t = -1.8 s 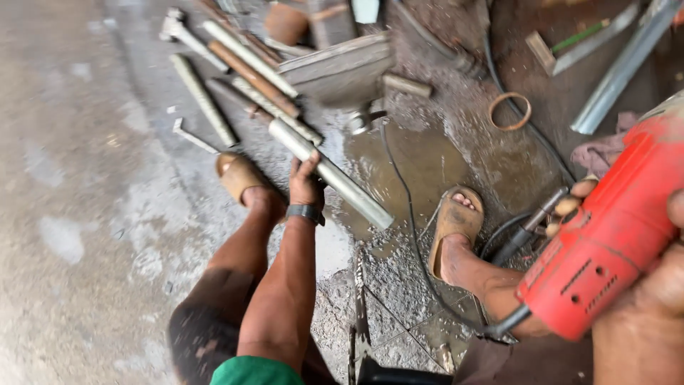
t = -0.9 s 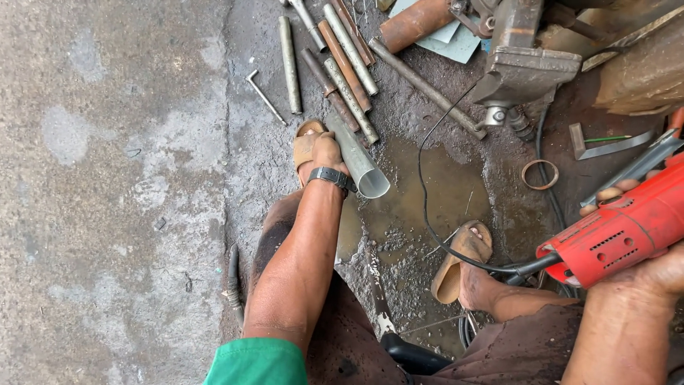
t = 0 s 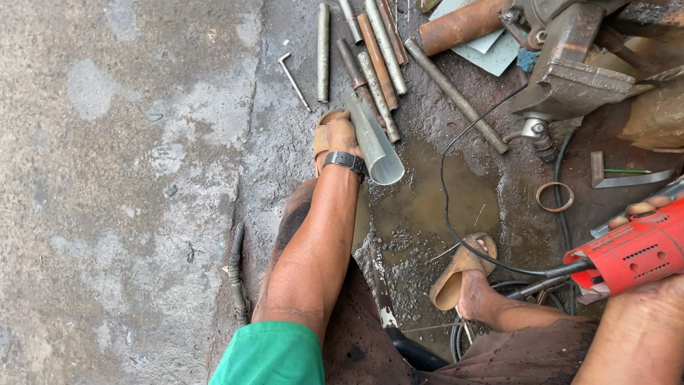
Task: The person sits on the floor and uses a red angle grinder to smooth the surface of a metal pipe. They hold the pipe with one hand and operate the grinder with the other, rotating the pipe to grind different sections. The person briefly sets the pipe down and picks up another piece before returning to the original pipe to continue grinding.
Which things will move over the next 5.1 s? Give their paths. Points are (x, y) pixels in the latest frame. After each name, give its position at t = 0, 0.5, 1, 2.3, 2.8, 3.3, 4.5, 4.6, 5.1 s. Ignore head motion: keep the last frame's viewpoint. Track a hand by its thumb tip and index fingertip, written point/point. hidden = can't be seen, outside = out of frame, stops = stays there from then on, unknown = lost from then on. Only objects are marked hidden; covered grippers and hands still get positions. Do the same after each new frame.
split galvanized metal pipe: (371, 139) (364, 144) (361, 142) (374, 96) (388, 102) (395, 107) stops
red angle grinder: (636, 248) (641, 263) (641, 266) (446, 231) (447, 229) (451, 219) (452, 221) (452, 219) (454, 209)
left hand: (342, 111)/(354, 112) (337, 115)/(349, 117) (336, 113)/(350, 115) (350, 63)/(367, 58) (370, 72)/(372, 55) (377, 75)/(382, 60) (375, 74)/(380, 59) (377, 76)/(381, 60) (379, 78)/(382, 62)
right hand: outside/(679, 204) outside/(680, 216) outside/(678, 221) (431, 243)/(443, 225) (432, 241)/(446, 223) (434, 233)/(454, 221) (435, 235)/(455, 223) (435, 232)/(456, 221) (436, 224)/(456, 212)

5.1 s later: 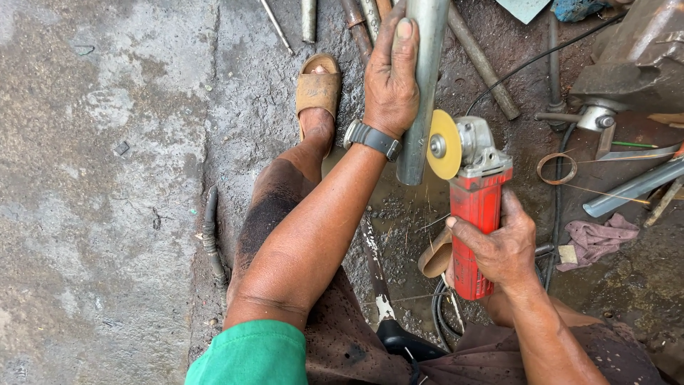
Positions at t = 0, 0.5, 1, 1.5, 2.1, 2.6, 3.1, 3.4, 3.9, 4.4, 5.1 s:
split galvanized metal pipe: (424, 75) (415, 68) (414, 62) (453, 77) (463, 98) (459, 97) (463, 99) (464, 106) (463, 108) (463, 110) (456, 98)
red angle grinder: (474, 203) (466, 221) (494, 201) (492, 194) (503, 177) (504, 174) (513, 169) (520, 165) (524, 162) (527, 157) (504, 174)
left hand: (406, 30)/(408, 2) (391, 13)/(406, 0) (396, 27)/(403, 18) (434, 64)/(445, 46) (447, 84)/(456, 61) (444, 83)/(452, 60) (448, 86)/(457, 63) (449, 91)/(458, 69) (448, 93)/(457, 70) (447, 95)/(456, 74) (442, 81)/(451, 59)
right hand: (453, 221)/(476, 205) (448, 236)/(466, 219) (471, 221)/(496, 207) (467, 208)/(489, 197) (473, 191)/(505, 171) (474, 189)/(507, 170) (479, 184)/(513, 164) (486, 180)/(522, 159) (489, 176)/(529, 153) (491, 173)/(533, 150) (473, 189)/(507, 169)

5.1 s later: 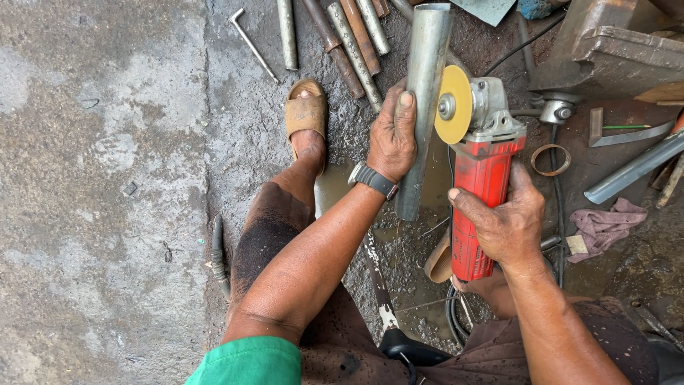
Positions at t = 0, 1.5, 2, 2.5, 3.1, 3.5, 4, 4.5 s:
split galvanized metal pipe: (423, 107) (359, 97) (359, 96) (359, 96) (390, 89) (425, 92) (438, 106) (437, 107)
red angle grinder: (481, 173) (480, 191) (477, 188) (478, 189) (484, 181) (480, 177) (487, 169) (492, 162)
left hand: (406, 93)/(414, 72) (329, 72)/(333, 69) (330, 74)/(331, 74) (330, 74)/(334, 70) (370, 55)/(380, 44) (409, 86)/(412, 56) (423, 103)/(423, 71) (422, 104)/(421, 73)
right hand: (452, 191)/(484, 167) (460, 212)/(483, 185) (457, 210)/(481, 189) (456, 209)/(480, 186) (462, 198)/(483, 176) (456, 193)/(475, 177) (464, 185)/(481, 163) (467, 180)/(486, 156)

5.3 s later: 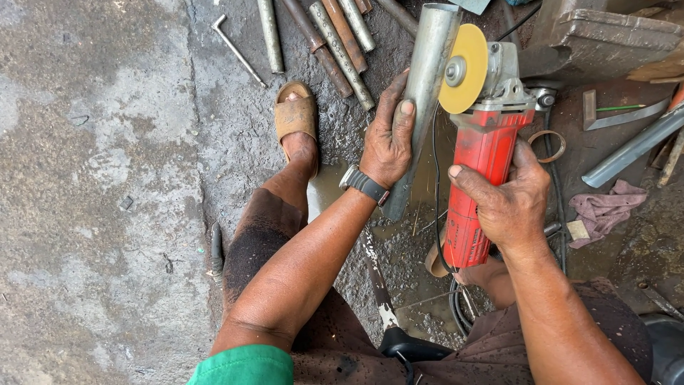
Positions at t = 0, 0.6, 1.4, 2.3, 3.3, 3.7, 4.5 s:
split galvanized metal pipe: (423, 107) (419, 105) (421, 110) (409, 96) (350, 102) stops
red angle grinder: (483, 148) (476, 155) (483, 144) (467, 166) (472, 186) (469, 183) (468, 181)
left hand: (407, 106)/(406, 74) (403, 102)/(402, 72) (406, 105)/(407, 76) (393, 90)/(395, 61) (318, 79)/(325, 73) (316, 79)/(318, 76) (318, 80)/(317, 78)
right hand: (458, 170)/(477, 139) (453, 174)/(473, 146) (458, 165)/(480, 131) (442, 187)/(464, 166) (453, 207)/(474, 182) (449, 206)/(470, 179) (447, 205)/(469, 179)

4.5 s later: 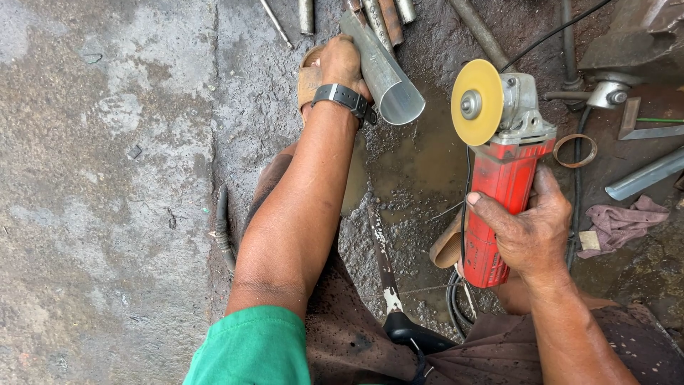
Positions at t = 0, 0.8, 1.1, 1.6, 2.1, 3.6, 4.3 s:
split galvanized metal pipe: (383, 70) (400, 48) (413, 50) (420, 51) (426, 56) (406, 43) (458, 68)
red angle grinder: (502, 173) (472, 193) (470, 194) (476, 183) (479, 179) (482, 208) (511, 163)
left hand: (352, 45)/(351, 42) outside (390, 0)/outside (401, 4)/outside (406, 9)/outside (385, 3)/outside (444, 71)/(444, 31)
right hand: (476, 196)/(503, 172) (452, 211)/(470, 188) (450, 212)/(468, 188) (452, 204)/(474, 189) (457, 199)/(480, 185) (462, 221)/(479, 203) (484, 180)/(506, 162)

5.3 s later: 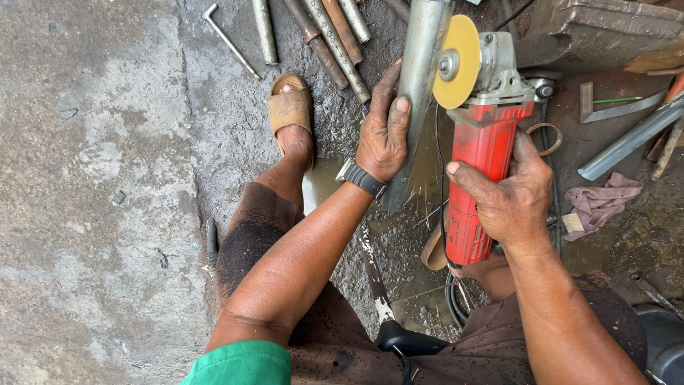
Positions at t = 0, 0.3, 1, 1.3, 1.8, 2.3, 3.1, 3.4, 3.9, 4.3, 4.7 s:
split galvanized metal pipe: (417, 96) (418, 99) (401, 100) (392, 101) (415, 123) (365, 101) (408, 96) (420, 115) (416, 112) (404, 92) (391, 89)
red angle grinder: (482, 141) (487, 136) (473, 161) (494, 148) (493, 143) (447, 202) (489, 172) (496, 161) (486, 166) (463, 190) (452, 206)
left hand: (403, 102)/(399, 67) (404, 105)/(400, 70) (386, 92)/(386, 61) (376, 81)/(382, 56) (400, 110)/(403, 84) (332, 51)/(335, 30) (385, 82)/(408, 63) (402, 102)/(420, 87) (398, 95)/(419, 83) (381, 74)/(403, 56) (369, 60)/(387, 39)
right hand: (456, 166)/(480, 131) (460, 161)/(484, 124) (449, 181)/(472, 160) (464, 173)/(499, 146) (462, 168)/(503, 135) (431, 224)/(463, 174) (473, 198)/(481, 166) (481, 185)/(489, 149) (472, 192)/(480, 157) (451, 212)/(459, 182) (440, 227)/(448, 196)

